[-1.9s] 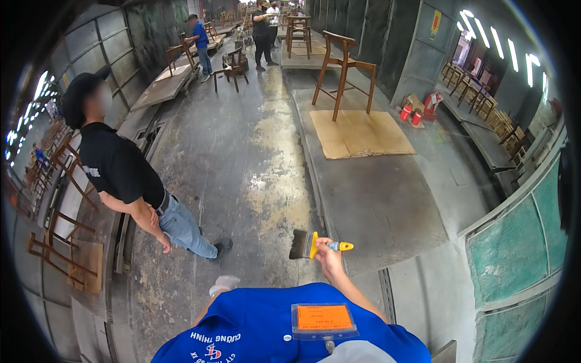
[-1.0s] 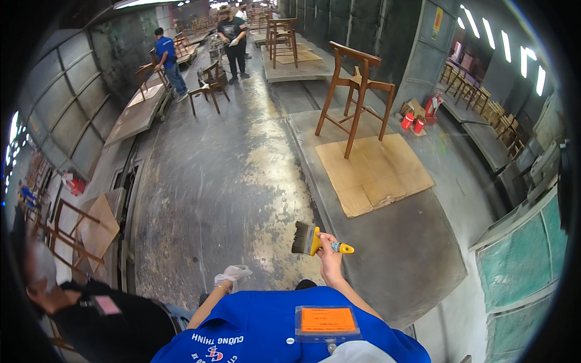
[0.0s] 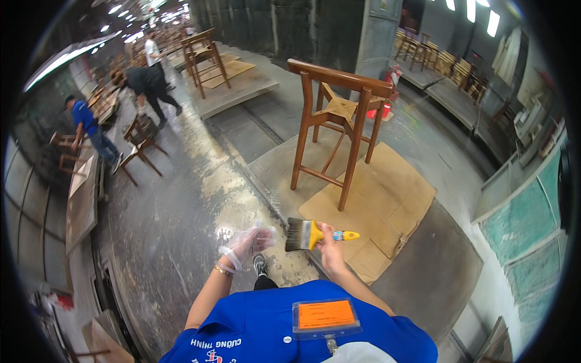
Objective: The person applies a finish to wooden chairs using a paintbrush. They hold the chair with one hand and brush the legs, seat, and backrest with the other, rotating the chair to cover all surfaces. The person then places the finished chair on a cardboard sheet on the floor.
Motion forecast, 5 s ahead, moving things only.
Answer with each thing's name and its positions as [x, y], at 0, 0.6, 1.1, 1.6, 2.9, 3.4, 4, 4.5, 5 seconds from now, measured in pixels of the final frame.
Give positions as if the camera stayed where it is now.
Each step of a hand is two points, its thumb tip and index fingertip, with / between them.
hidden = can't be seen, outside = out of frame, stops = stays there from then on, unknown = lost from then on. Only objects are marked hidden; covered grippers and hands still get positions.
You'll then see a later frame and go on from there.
yellow-handled paintbrush: [315, 235] [341, 244] [369, 298] [388, 303] [363, 319] [436, 269] [381, 94] [413, 108] [437, 168]
brown wooden chair frame: [338, 123] [337, 124] [361, 133] [398, 166] [409, 196] [399, 177] [395, 171] stops
left hand: [257, 224]/[270, 232] [321, 106]/[322, 101] [369, 119]/[368, 117] [395, 168]/[398, 143] [392, 173]/[389, 171] [377, 189]/[370, 185] [285, 210]/[278, 205] [250, 207]/[242, 208] [256, 210]/[253, 211]
right hand: [325, 226]/[317, 225] [351, 244]/[351, 245] [380, 306]/[379, 301] [398, 309]/[396, 305] [372, 328]/[371, 323] [439, 275]/[443, 270] [379, 105]/[375, 98] [407, 114]/[405, 109] [436, 179]/[433, 171]

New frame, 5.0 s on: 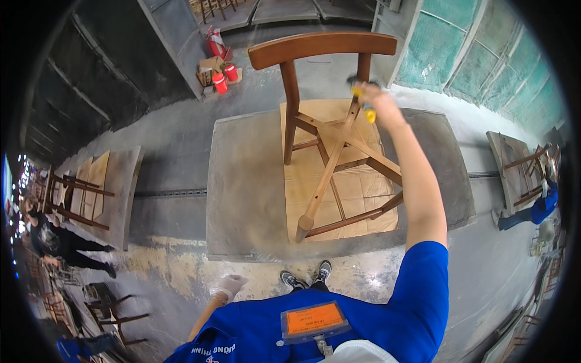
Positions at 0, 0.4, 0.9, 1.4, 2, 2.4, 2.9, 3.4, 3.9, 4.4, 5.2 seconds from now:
yellow-handled paintbrush: [361, 96] [328, 81] [312, 82] [313, 130] [396, 263] [422, 184] [395, 201] [396, 194] [301, 222] [300, 209] [307, 236]
brown wooden chair frame: [334, 141] [334, 141] [334, 141] [334, 141] [346, 155] [341, 144] [331, 136] [319, 124] [319, 132] [322, 133] [318, 144]
left hand: [246, 280]/[244, 281] [237, 304]/[233, 306] [250, 288]/[245, 288] [258, 275]/[251, 273] [325, 209]/[312, 189] [279, 155]/[267, 151] [264, 118]/[256, 112] [266, 92]/[258, 85] [272, 94]/[270, 87] [275, 90]/[279, 93] [291, 90]/[291, 92]
right hand: [369, 107]/[360, 102] [333, 97]/[332, 97] [317, 101]/[315, 99] [318, 130]/[312, 132] [394, 263]/[394, 267] [426, 193]/[429, 196] [393, 199]/[395, 201] [389, 199]/[390, 201] [301, 232]/[302, 234] [294, 214]/[300, 219] [306, 238]/[312, 238]

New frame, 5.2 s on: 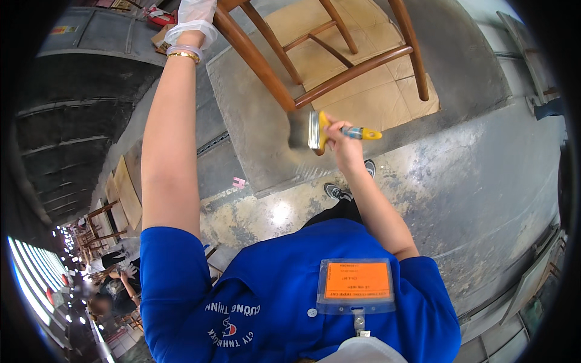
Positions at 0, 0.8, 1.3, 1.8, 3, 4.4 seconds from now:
yellow-handled paintbrush: [325, 132] [348, 105] [366, 96] [433, 101] [460, 136] [464, 89]
brown wooden chair frame: [295, 27] [307, 9] [313, 6] [310, 8] [342, 13] [352, 13]
left hand: outside outside [238, 7]/[236, 1] [218, 2]/[214, 1] [355, 41]/[355, 51] outside
right hand: [325, 135]/[331, 132] [348, 113]/[350, 116] [373, 95]/[372, 99] [436, 100]/[440, 101] [462, 136]/[468, 136] [464, 92]/[469, 95]

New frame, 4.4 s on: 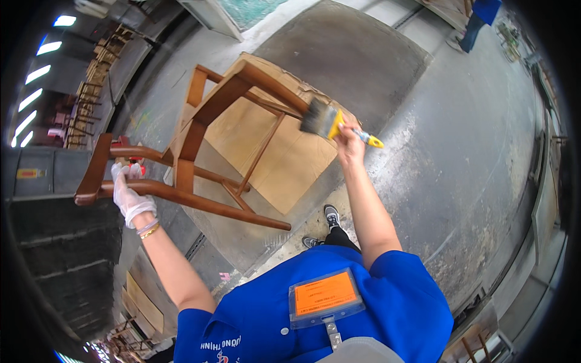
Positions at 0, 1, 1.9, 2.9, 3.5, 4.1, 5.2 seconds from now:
yellow-handled paintbrush: [337, 124] [267, 75] [291, 92] [205, 157] [209, 169] [251, 181] [401, 232]
brown wooden chair frame: [209, 132] [200, 131] [203, 132] [195, 122] [198, 125] [205, 130] [211, 115]
left hand: [120, 172]/[119, 165] [129, 160]/[126, 153] [131, 156]/[143, 162] [126, 147]/[137, 147] [118, 142]/[127, 144] [119, 138]/[127, 141] [112, 144]/[112, 143]
right hand: [340, 127]/[345, 126] [271, 87]/[277, 89] [286, 100]/[285, 103] [208, 156]/[216, 159] [219, 165]/[228, 165] [261, 188]/[267, 188] [398, 223]/[399, 224]

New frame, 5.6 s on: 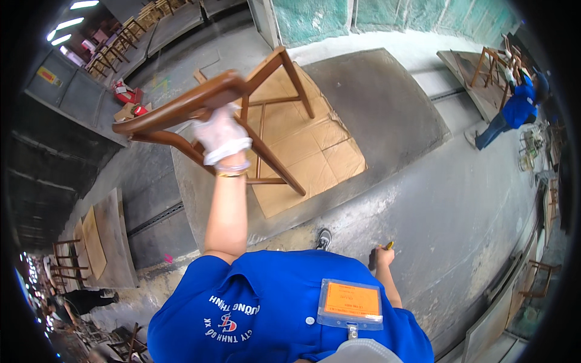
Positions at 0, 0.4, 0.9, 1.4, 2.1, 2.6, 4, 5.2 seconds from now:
yellow-handled paintbrush: [380, 254] [380, 129] [327, 114] [244, 143] [352, 115] [386, 89] [350, 136] [290, 148]
brown wooden chair frame: [243, 123] [255, 122] [272, 114] stops
left hand: [225, 104]/[215, 99] [321, 90]/[307, 81] [246, 230]/[243, 237] [224, 263]/[223, 267] [212, 251]/[213, 257] [219, 251]/[218, 256] [233, 259]/[224, 262] [217, 257]/[214, 259]
right hand: [378, 247]/[379, 249] [372, 140]/[374, 149] [300, 124]/[299, 133] [234, 151]/[236, 162] [329, 111]/[327, 124] [383, 91]/[386, 100] [352, 126]/[359, 131] [284, 157]/[289, 171]

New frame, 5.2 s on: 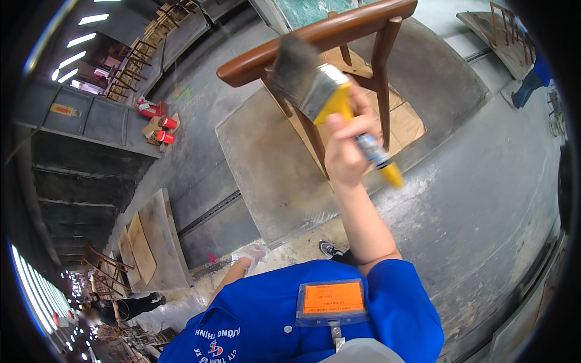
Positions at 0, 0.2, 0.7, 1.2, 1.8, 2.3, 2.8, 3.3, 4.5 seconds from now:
yellow-handled paintbrush: [334, 107] [325, 118] [341, 152] [423, 222] [406, 61] [418, 124] [418, 121] [383, 121] [345, 158]
brown wooden chair frame: [336, 77] [336, 77] [336, 77] [354, 73] [345, 62] [320, 66] [312, 68] [318, 66] [329, 80]
left hand: [266, 250]/[263, 253] [266, 244]/[263, 247] [265, 229]/[261, 230] [332, 59]/[322, 53] [262, 27]/[262, 32] [256, 40]/[258, 45] [260, 44]/[261, 50] [266, 42]/[266, 47] [287, 24]/[291, 37]
right hand: [329, 119]/[337, 134] [336, 121]/[343, 127] [342, 144]/[348, 148] [423, 218]/[429, 217] [415, 70]/[423, 74] [415, 115]/[418, 117] [415, 118]/[418, 119] [378, 130]/[381, 130] [348, 160]/[343, 161]

